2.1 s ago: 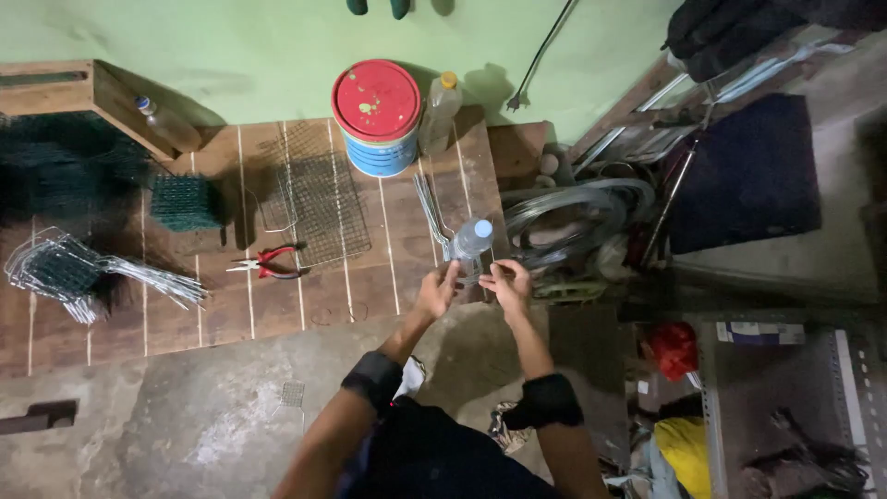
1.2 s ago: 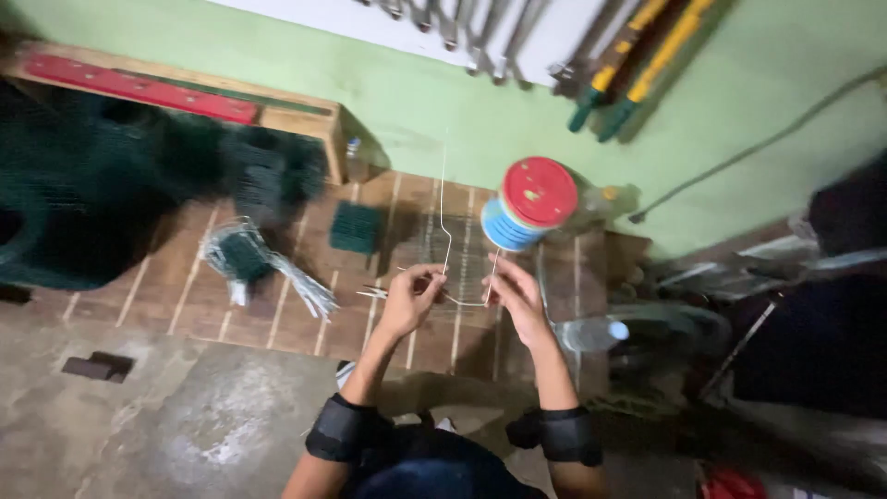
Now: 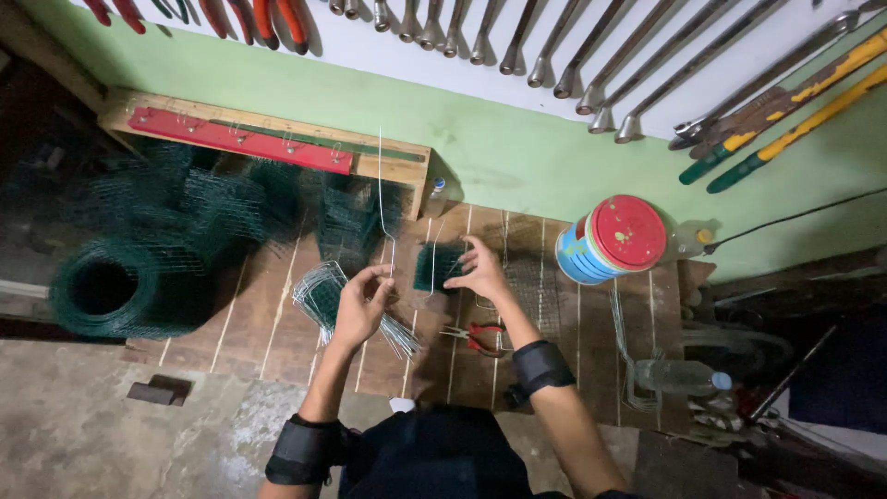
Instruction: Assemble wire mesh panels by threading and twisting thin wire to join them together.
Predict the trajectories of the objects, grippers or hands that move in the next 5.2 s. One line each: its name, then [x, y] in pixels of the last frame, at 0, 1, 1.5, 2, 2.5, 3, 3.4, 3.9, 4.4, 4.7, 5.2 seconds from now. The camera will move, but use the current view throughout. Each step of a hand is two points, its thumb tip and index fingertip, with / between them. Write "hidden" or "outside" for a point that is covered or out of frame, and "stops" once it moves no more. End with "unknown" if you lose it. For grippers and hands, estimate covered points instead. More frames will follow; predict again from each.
bent silver wire frame: [409, 268] [427, 261] [454, 260] [458, 258] [462, 261] [486, 261] [477, 259] [475, 254] [469, 252] [481, 260] [511, 260]
small green wire mesh square: [439, 265] [473, 257] [464, 257] [466, 258] [466, 262] [487, 263] [479, 260] [475, 255] [469, 255] [482, 263] [510, 261]
left hand: [393, 283]/[393, 270] [404, 270]/[409, 257] [429, 275]/[434, 258] [430, 269]/[436, 250] [457, 295]/[445, 246] [475, 296]/[462, 252] [468, 287]/[451, 244] [464, 277]/[439, 237] [466, 280]/[411, 229] [480, 277]/[476, 246] [513, 305]/[503, 245]
right hand: [446, 285]/[462, 239] [491, 271]/[488, 254] [490, 274]/[482, 255] [489, 276]/[502, 249] [483, 283]/[496, 259] [518, 267]/[536, 243] [511, 259]/[519, 236] [507, 257]/[516, 249] [503, 258]/[513, 254] [517, 266]/[526, 260] [550, 260]/[551, 253]

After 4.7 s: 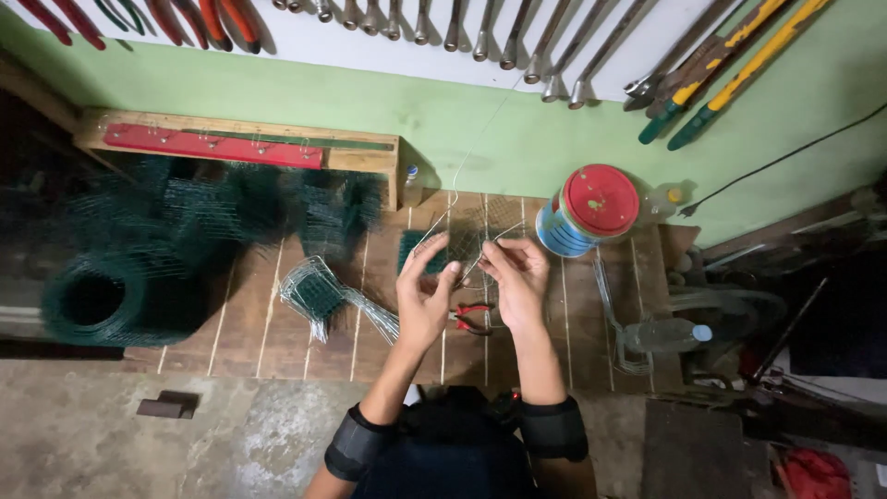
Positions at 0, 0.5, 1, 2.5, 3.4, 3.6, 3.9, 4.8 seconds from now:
bent silver wire frame: [456, 247] [486, 244] [493, 239] [483, 232] [483, 236] [482, 235] [470, 235] [427, 226]
small green wire mesh square: [457, 249] [485, 245] [493, 241] [481, 235] [480, 241] [479, 240] [467, 239] [422, 234]
left hand: [455, 263]/[448, 233] [491, 287]/[475, 229] [500, 284]/[472, 223] [493, 259]/[456, 213] [491, 278]/[463, 222] [490, 279]/[463, 223] [479, 274]/[448, 224] [435, 263]/[404, 215]
right hand: [493, 249]/[501, 243] [525, 241]/[526, 233] [527, 235]/[532, 231] [527, 226]/[520, 210] [534, 243]/[523, 237] [524, 240]/[521, 237] [511, 233]/[526, 215] [460, 335]/[457, 308]

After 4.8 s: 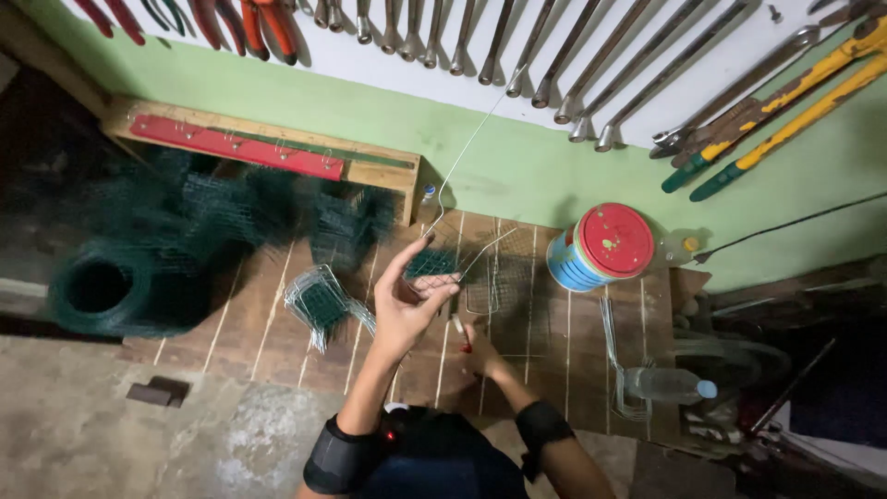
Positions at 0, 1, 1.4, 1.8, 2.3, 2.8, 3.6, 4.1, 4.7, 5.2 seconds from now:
bent silver wire frame: [448, 251] [456, 259] [454, 262] [457, 263] [453, 262] [454, 261] [442, 261] [439, 262] [451, 271] [451, 263]
red-handled needle-nose pliers: [466, 340] [490, 275] [487, 280] [490, 278] [485, 275] [485, 274] [476, 275] [477, 277] [482, 289] [471, 295]
left hand: [452, 289]/[426, 238] [445, 291]/[433, 255] [444, 294]/[432, 259] [445, 294]/[434, 263] [443, 294]/[430, 263] [442, 294]/[431, 265] [439, 294]/[423, 262] [436, 296]/[417, 251] [431, 309]/[429, 252] [427, 295]/[426, 273]
right hand: [464, 358]/[463, 330] [490, 276]/[492, 274] [487, 280]/[489, 276] [487, 279]/[489, 280] [486, 278]/[486, 281] [486, 277]/[488, 277] [477, 278]/[481, 286] [478, 280]/[482, 278] [480, 281]/[487, 272] [486, 285]/[470, 290]

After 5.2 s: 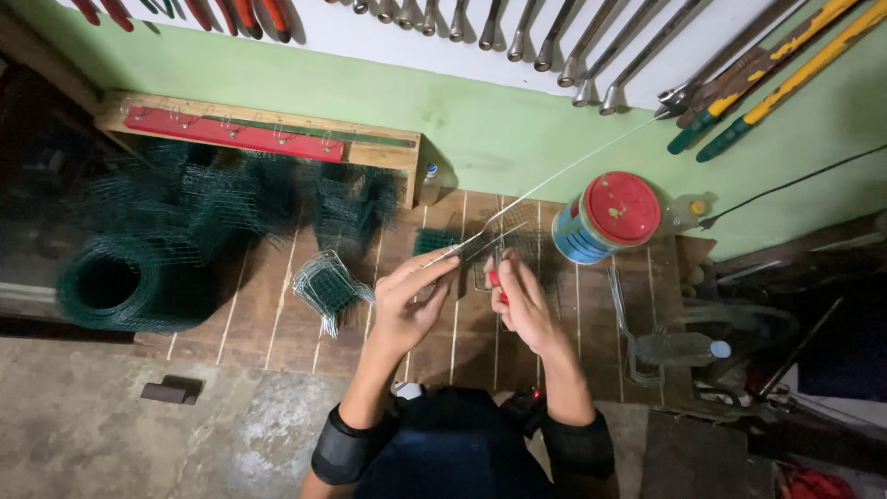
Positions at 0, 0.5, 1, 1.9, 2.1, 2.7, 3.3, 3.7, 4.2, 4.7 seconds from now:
bent silver wire frame: [474, 243] [481, 254] [479, 253] [478, 253] [476, 252] [452, 251] [451, 262] [457, 268] [461, 267] [470, 258]
small green wire mesh square: [466, 251] [470, 261] [468, 260] [468, 260] [466, 259] [448, 257] [447, 266] [453, 272] [457, 269] [468, 261]
red-handled needle-nose pliers: [496, 274] [497, 276] [496, 273] [493, 273] [492, 273] [499, 273] [500, 283] [500, 289] [499, 274] [513, 266]
left hand: [451, 276]/[450, 254] [444, 288]/[463, 270] [453, 285]/[463, 271] [442, 292]/[462, 277] [441, 295]/[461, 280] [445, 288]/[422, 232] [446, 301]/[427, 236] [440, 315]/[433, 245] [436, 313]/[442, 248] [460, 301]/[460, 240]
right hand: [507, 264]/[489, 270] [506, 261]/[491, 282] [506, 261]/[493, 281] [499, 263]/[486, 268] [499, 266]/[486, 265] [497, 272]/[497, 277] [499, 282]/[496, 274] [493, 292]/[494, 276] [488, 286]/[488, 268] [492, 270]/[499, 247]

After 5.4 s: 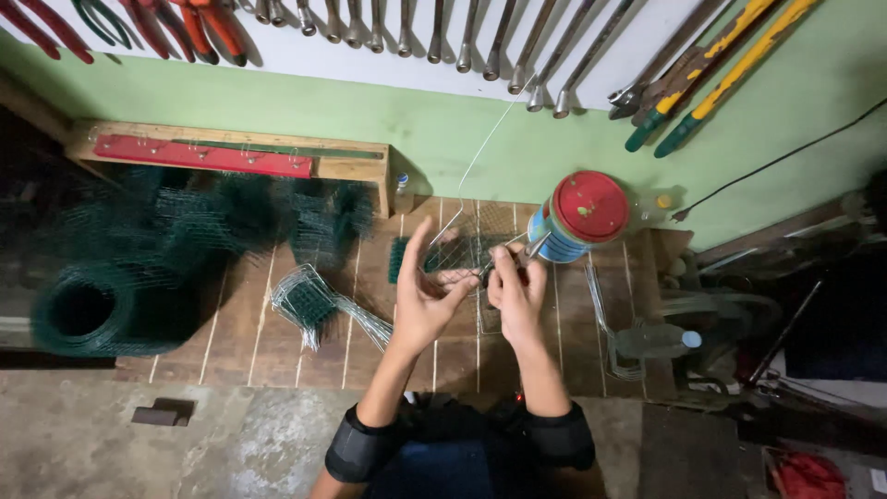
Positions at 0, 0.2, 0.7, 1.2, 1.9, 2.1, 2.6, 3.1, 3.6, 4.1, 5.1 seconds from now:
bent silver wire frame: [466, 249] [485, 256] [495, 240] [509, 252] [510, 253] [507, 253] [500, 242] [481, 235] [464, 224] [455, 220] [434, 222]
small green wire mesh square: [463, 251] [485, 259] [503, 233] [514, 245] [516, 246] [512, 248] [504, 237] [488, 230] [472, 217] [459, 215] [438, 218]
red-handled needle-nose pliers: [525, 259] [537, 250] [562, 242] [577, 240] [577, 242] [577, 240] [567, 240] [553, 238] [527, 257] [520, 272] [487, 267]
left hand: [470, 275]/[440, 227] [465, 267]/[437, 222] [483, 256]/[466, 231] [518, 264]/[500, 240] [525, 268]/[508, 248] [525, 268]/[509, 251] [514, 270]/[497, 250] [492, 263]/[476, 243] [473, 253]/[457, 232] [463, 253]/[445, 231] [442, 253]/[424, 234]
right hand: [500, 252]/[498, 256] [521, 239]/[520, 246] [539, 240]/[541, 221] [568, 225]/[561, 202] [572, 228]/[556, 211] [562, 228]/[552, 210] [545, 226]/[546, 206] [539, 231]/[547, 203] [498, 251]/[502, 238] [489, 251]/[492, 243] [468, 252]/[468, 247]

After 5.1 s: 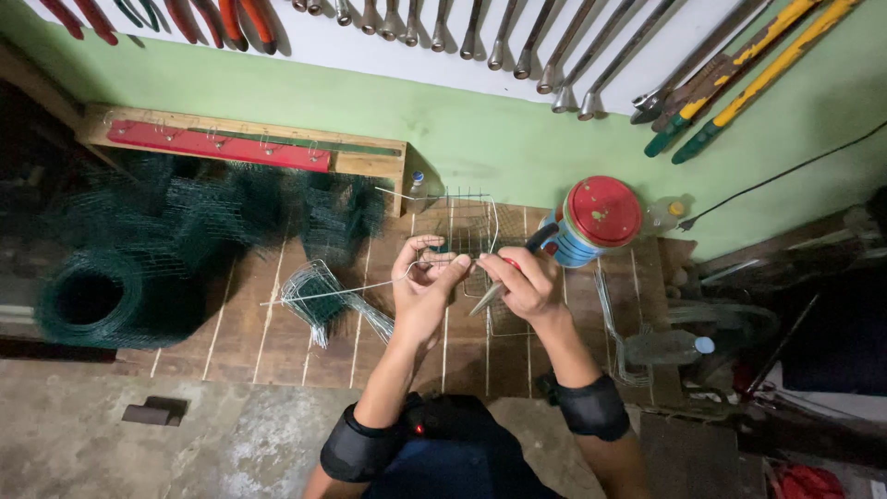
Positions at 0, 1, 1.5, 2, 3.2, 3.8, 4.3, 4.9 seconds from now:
red-handled needle-nose pliers: [507, 276] [509, 266] [477, 270] [475, 269] [494, 261] [483, 296] stops
left hand: [462, 261]/[443, 242] [467, 263]/[446, 245] [457, 259]/[435, 243] [457, 261]/[435, 246] [455, 264]/[443, 248] [463, 262]/[449, 252] stops
right hand: [488, 261]/[489, 256] [485, 263]/[484, 254] [486, 269]/[485, 251] [477, 267]/[474, 259] [486, 256]/[491, 244] [492, 267]/[476, 282] stops

